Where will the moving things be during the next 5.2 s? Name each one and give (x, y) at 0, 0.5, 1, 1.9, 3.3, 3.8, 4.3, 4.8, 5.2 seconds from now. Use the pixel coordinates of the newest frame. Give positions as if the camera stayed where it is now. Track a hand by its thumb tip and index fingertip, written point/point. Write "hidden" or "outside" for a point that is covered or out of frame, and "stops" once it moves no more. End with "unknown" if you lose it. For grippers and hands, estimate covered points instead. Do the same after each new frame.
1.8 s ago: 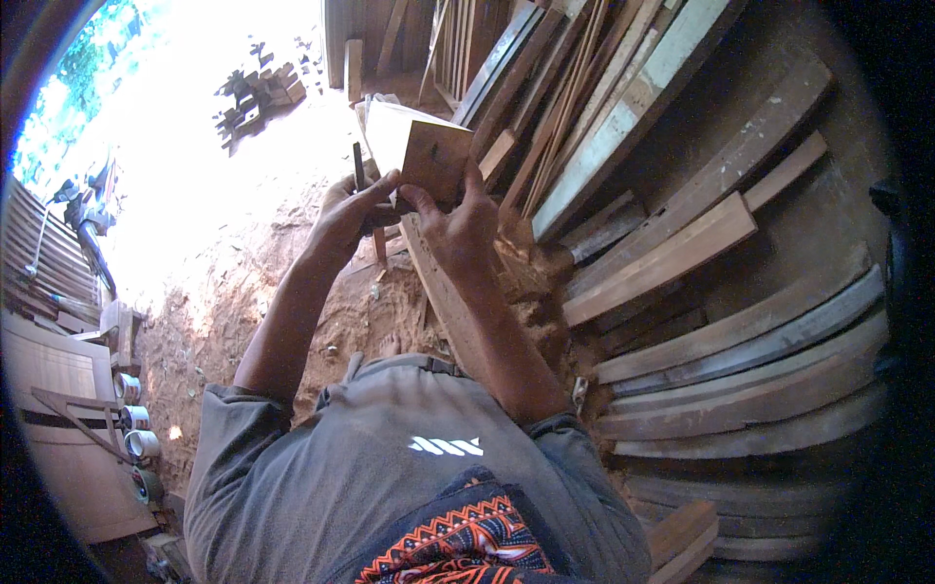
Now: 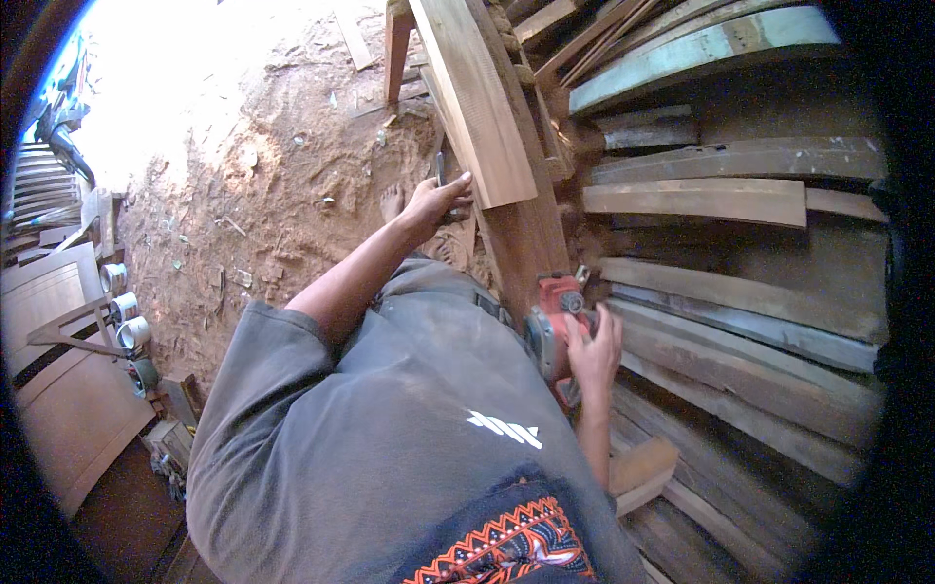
wooden beam: (467, 73) (477, 92) stops
metal try square: (440, 165) (441, 175) (450, 186) (443, 184) (293, 110) (530, 163) (526, 165) (535, 170) (521, 180)
red electric planer: (560, 333) (558, 289) (515, 225) (522, 213) (545, 137) (597, 311) (593, 308) (568, 284) (556, 278)
left hand: (468, 176)/(469, 184) (471, 177)/(476, 187) (480, 192)/(480, 202) (477, 190)/(473, 201) (320, 163)/(317, 141) (470, 192)/(469, 185) (472, 191)/(471, 182) (480, 195)/(478, 188) (477, 204)/(475, 193)
right hand: (568, 319)/(598, 307) (601, 313)/(572, 326) (559, 221)/(546, 260) (568, 208)/(553, 244) (617, 119)/(576, 141) (638, 313)/(612, 318) (617, 316)/(598, 319) (596, 310)/(577, 320) (584, 301)/(573, 325)

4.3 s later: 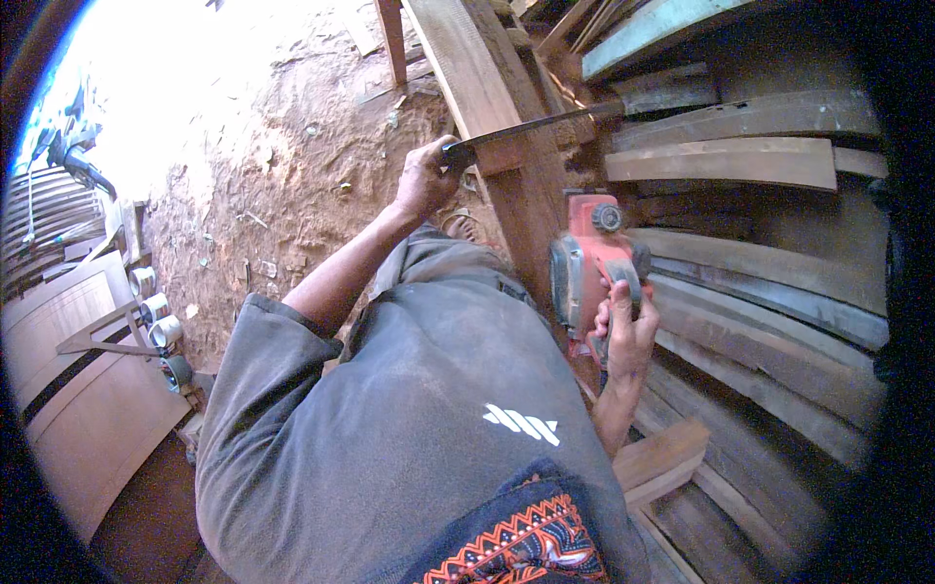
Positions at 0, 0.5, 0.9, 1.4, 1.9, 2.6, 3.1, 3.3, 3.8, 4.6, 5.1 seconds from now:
metal try square: (519, 128) (529, 133) (515, 145) (529, 138) (457, 118) (378, 148) outside outside outside (293, 44) (313, 72)
red electric planer: (596, 273) (559, 245) (542, 236) (551, 244) (516, 254) (480, 227) (512, 111) (521, 122) (488, 55) outside outside
left hand: (465, 159)/(464, 151) (474, 164)/(472, 157) (472, 172)/(469, 162) (469, 173)/(466, 163) (430, 190)/(427, 181) (375, 212)/(372, 210) outside outside outside (298, 82)/(294, 85) (314, 112)/(311, 115)
right hand: (621, 281)/(604, 286) (590, 273)/(576, 286) (576, 263)/(570, 290) (580, 270)/(567, 287) (568, 248)/(561, 279) (529, 170)/(521, 190) (558, 137)/(551, 171) (558, 144)/(552, 179) (525, 73)/(522, 110) outside outside

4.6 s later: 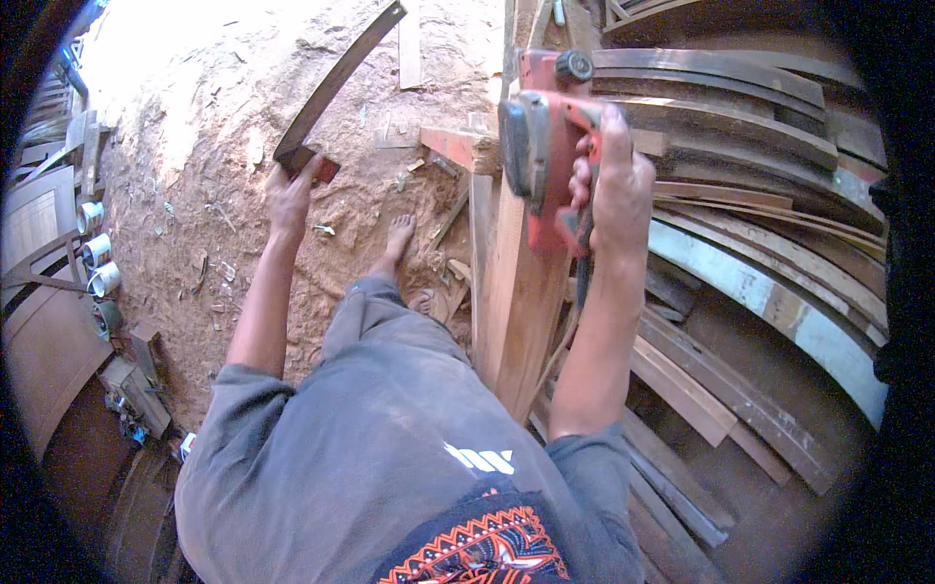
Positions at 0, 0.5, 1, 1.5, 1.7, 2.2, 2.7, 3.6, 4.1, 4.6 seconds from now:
wooden beam: (523, 277) (523, 277) (523, 277) (523, 277) (523, 277) (523, 277) (523, 277) (511, 324) (534, 320) (512, 337)
metal try square: (329, 91) (339, 135) (373, 118) (305, 169) (300, 181) (373, 170) (391, 316) (362, 305) (372, 303) (395, 346)
red electric planer: (549, 146) (574, 142) (575, 217) (589, 79) (611, 198) (534, 478) (495, 474) stops
left hand: (319, 158)/(312, 153) (325, 198)/(321, 195) (349, 181)/(345, 178) (305, 229)/(303, 227) (302, 224)/(300, 216) (394, 201)/(386, 201) (416, 322)/(408, 323) (384, 323)/(379, 314) (392, 349)/(391, 328) (405, 393)/(405, 363)
right hand: (612, 112)/(582, 148) (651, 134)/(603, 149) (624, 211)/(594, 239) (661, 37)/(624, 59) (691, 205)/(638, 194) (552, 493)/(530, 482) (502, 473)/(488, 473) (494, 407)/(538, 375) (496, 402)/(528, 376) (481, 396)/(507, 379)

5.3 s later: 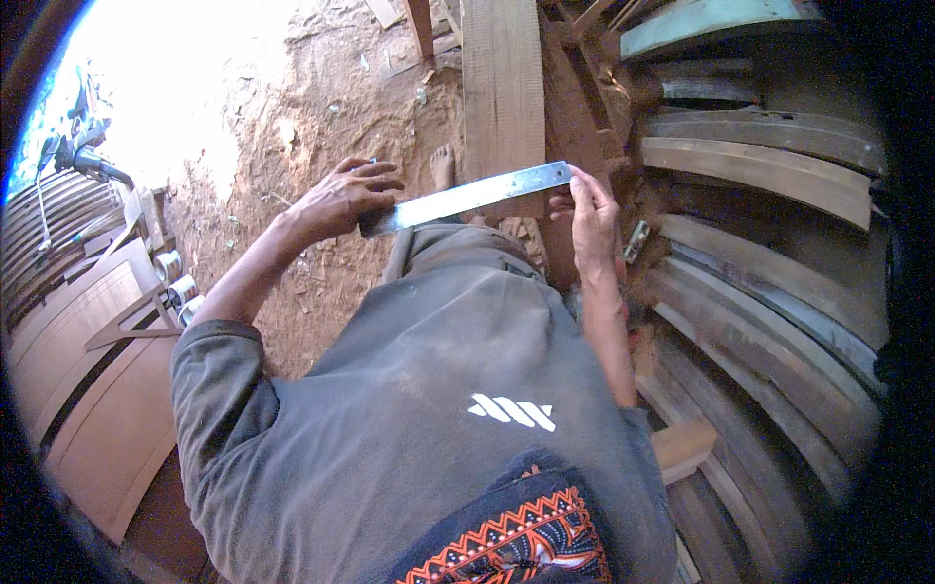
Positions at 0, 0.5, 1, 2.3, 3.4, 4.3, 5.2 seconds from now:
wooden beam: (503, 80) (503, 80) (503, 80) (486, 108) outside outside (502, 35)
metal try square: (467, 196) (442, 194) (440, 194) (436, 237) (344, 16) (398, 9) outside
left hand: (372, 213)/(398, 202) (351, 191)/(374, 183) (358, 190)/(374, 184) (452, 242)/(468, 236) (416, 16)/(422, 40) (488, 38)/(477, 44) (503, 23)/outside
right hand: (575, 177)/(563, 167) (549, 190)/(554, 184) (551, 195)/(556, 185) (483, 277)/(492, 211) (493, 37)/outside (515, 34)/outside (519, 180)/(589, 142)

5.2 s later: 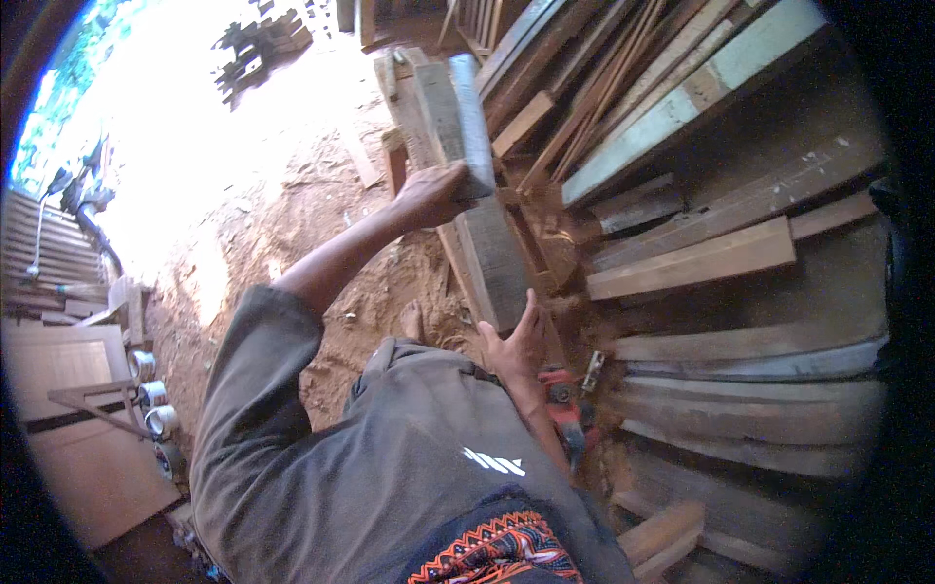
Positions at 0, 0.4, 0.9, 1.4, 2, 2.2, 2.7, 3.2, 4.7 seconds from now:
wooden beam: (470, 212) (483, 197) (466, 206) (475, 201) (454, 185) (453, 188) (458, 204) stops
metal try square: (470, 128) (516, 170) (350, 194) (455, 326) (370, 216) (441, 225) (493, 219) (492, 211) (371, 213)
red electric planer: (564, 409) (564, 409) (564, 409) (564, 409) (564, 409) (564, 409) (558, 407) (562, 377) (517, 298)
left hand: (472, 203)/(463, 182) (506, 204)/(506, 184) (365, 206)/(338, 206) (470, 329)/(467, 338) (371, 287)/(367, 267) (412, 274)/(411, 262) (436, 254)/(447, 242) (445, 244)/(447, 234) (383, 211)/(384, 217)
right hand: (485, 326)/(535, 291) (582, 299)/(630, 282) (497, 290)/(518, 272) (466, 311)/(515, 262) (466, 268)/(504, 213) (490, 280)/(522, 237) (570, 422)/(582, 414) (599, 401)/(573, 407) (569, 335)/(566, 371)

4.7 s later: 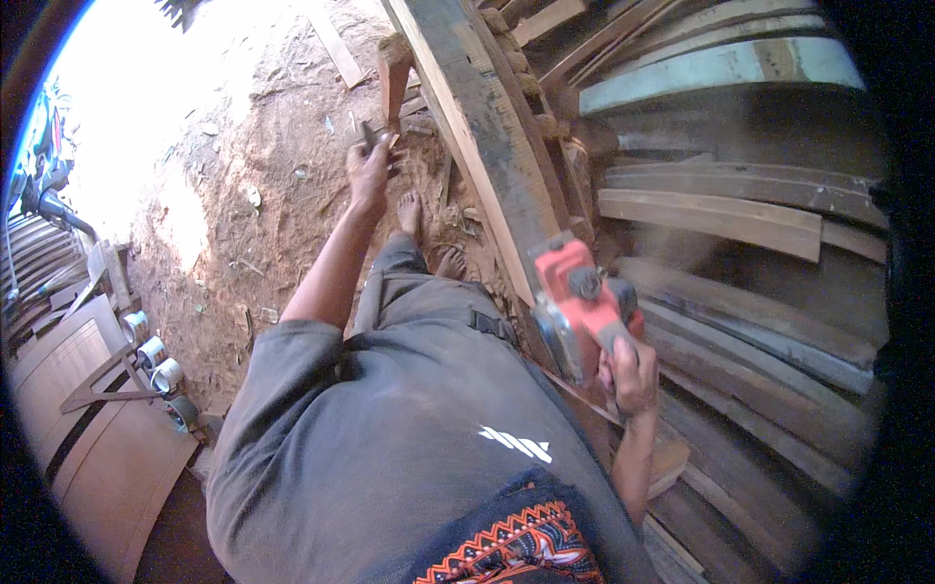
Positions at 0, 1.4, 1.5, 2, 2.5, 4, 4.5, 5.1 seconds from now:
metal try square: (367, 137) (428, 134) (430, 133) (414, 124) (406, 118) (417, 126) (426, 132) (436, 139)
red electric planer: (581, 310) (547, 182) (516, 112) outside (580, 315) (510, 116) outside outside
left hand: (383, 135)/(383, 140) (450, 131)/(456, 144) (450, 131)/(457, 145) (443, 124)/(445, 137) (434, 113)/(435, 126) (442, 124)/(444, 136) (454, 131)/(442, 142) (460, 141)/(440, 148)
right hand: (619, 335)/(607, 362) (606, 223)/(594, 265) (587, 159)/(579, 207) outside (620, 346)/(604, 372) (578, 146)/(571, 197) outside outside/(507, 42)

